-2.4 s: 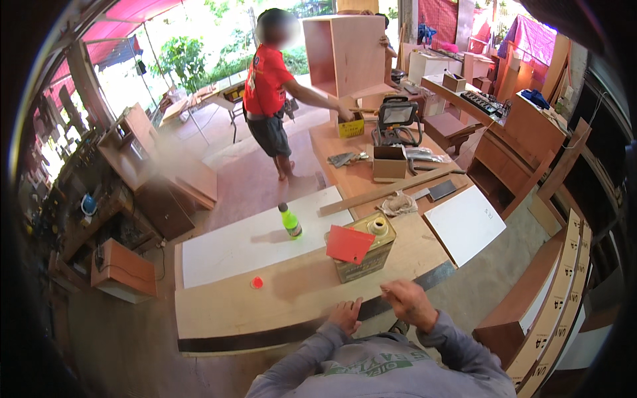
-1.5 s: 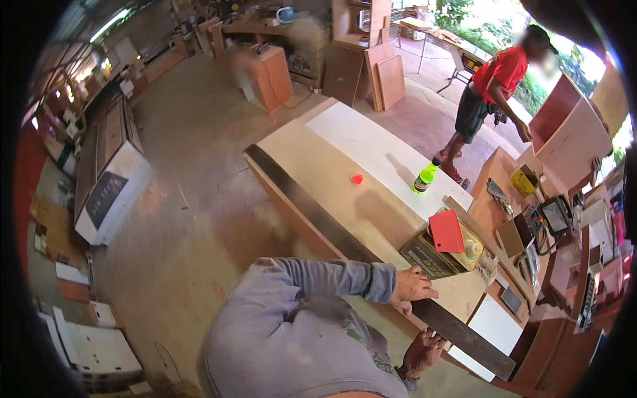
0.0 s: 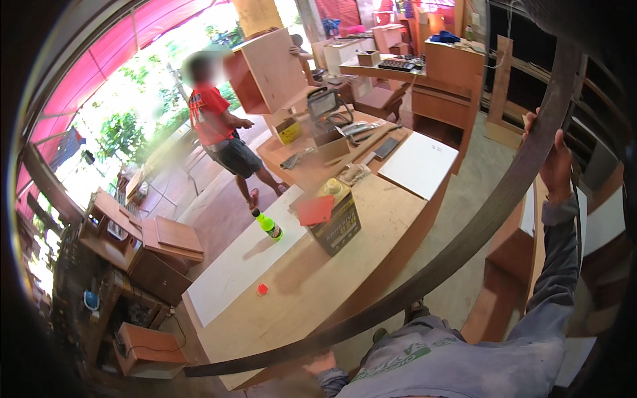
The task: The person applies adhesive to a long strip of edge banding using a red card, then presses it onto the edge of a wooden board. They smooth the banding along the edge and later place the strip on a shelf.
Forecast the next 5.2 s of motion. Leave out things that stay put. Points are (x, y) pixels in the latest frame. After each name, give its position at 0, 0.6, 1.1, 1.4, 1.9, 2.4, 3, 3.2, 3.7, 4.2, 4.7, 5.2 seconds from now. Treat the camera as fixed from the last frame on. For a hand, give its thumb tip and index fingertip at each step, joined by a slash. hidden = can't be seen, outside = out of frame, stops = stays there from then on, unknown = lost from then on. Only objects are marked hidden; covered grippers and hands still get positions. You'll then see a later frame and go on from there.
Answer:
long dark edge banding strip: (443, 274) (494, 324) outside outside outside hidden hidden hidden hidden hidden hidden hidden
left hand: (294, 363)/(303, 346) (244, 371)/(255, 346) (300, 369)/(338, 321) outside/(537, 344) unknown
right hand: (560, 132)/(537, 112) (616, 223)/(600, 207) (546, 385)/(544, 374) unknown

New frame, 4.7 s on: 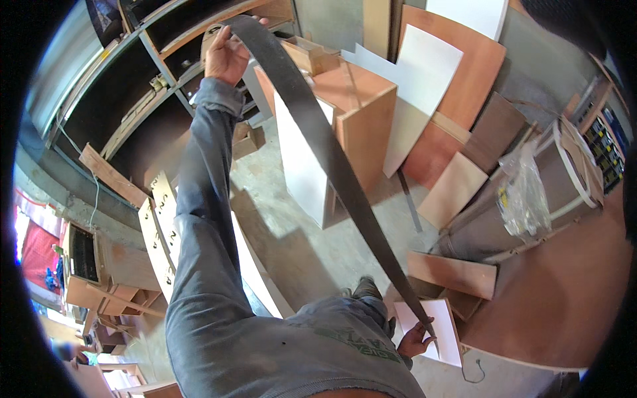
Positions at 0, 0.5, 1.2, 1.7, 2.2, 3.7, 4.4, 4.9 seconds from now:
long dark edge banding strip: (343, 179) (349, 109) (322, 97) (335, 111) (319, 87) (337, 122) (351, 135) (343, 117)
clear plastic container: hidden hidden (286, 77) (286, 77) (286, 77) (332, 51) (331, 62) (332, 66)
left hand: (227, 26)/(250, 16) (250, 19)/(251, 20) (260, 49)/(259, 48) (281, 83)/(284, 81) (259, 57)/(259, 55) (329, 33)/(328, 28) (328, 47)/(330, 38) (305, 117)/(307, 105)
right hand: (438, 336)/(433, 319) (458, 261)/(458, 244) (432, 211)/(437, 199) (450, 215)/(457, 206) (453, 202)/(461, 194) (411, 214)/(410, 196) (404, 216)/(401, 198) (385, 201)/(376, 183)

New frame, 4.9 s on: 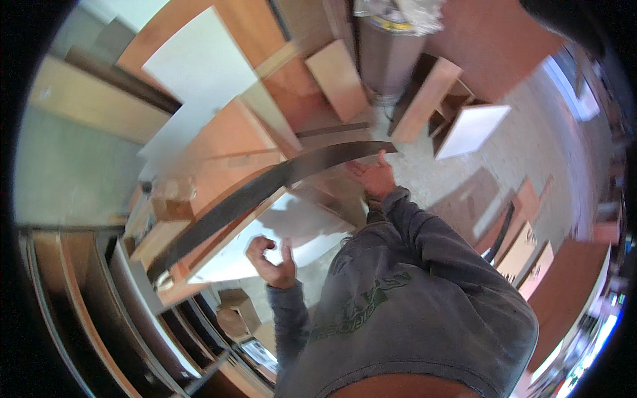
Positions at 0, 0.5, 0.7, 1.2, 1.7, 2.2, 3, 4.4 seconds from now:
long dark edge banding strip: (261, 187) (283, 170) (283, 170) hidden hidden hidden hidden hidden
left hand: (283, 240)/(266, 237) (395, 248)/(403, 222) (404, 231)/(419, 211) (390, 169)/(383, 161) (451, 142)/(447, 141) (516, 149)/(513, 146) (539, 137)/(535, 137) (549, 77)/(546, 75)
right hand: (384, 149)/(353, 158) (386, 208)/(362, 213) (410, 204)/(384, 201) (476, 208)/(463, 204) (497, 190)/(494, 193) (534, 176)/(528, 183) (579, 188)/(576, 190) (582, 127)/(582, 127)

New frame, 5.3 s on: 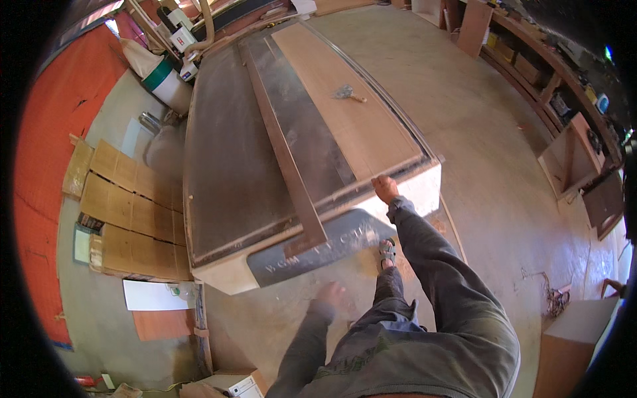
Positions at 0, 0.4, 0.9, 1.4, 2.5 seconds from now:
putty knife with wooden handle: (347, 94) (347, 94) (318, 117) (278, 206) (297, 199)
long brown wooden plank: (281, 149) (281, 149) (279, 119) (276, 137) (272, 128)
long glossy dark edge banding strip: (311, 119) (311, 119) (311, 119) (311, 119) (327, 120)
left hand: (343, 290)/(337, 284) (366, 247)/(354, 238) (314, 213)/(317, 216) (282, 213)/(288, 216) (310, 211)/(316, 211)
right hand: (371, 180)/(375, 183) (358, 116)/(362, 110) (332, 148)/(330, 139) (355, 210)/(357, 211) (399, 220)/(398, 222)

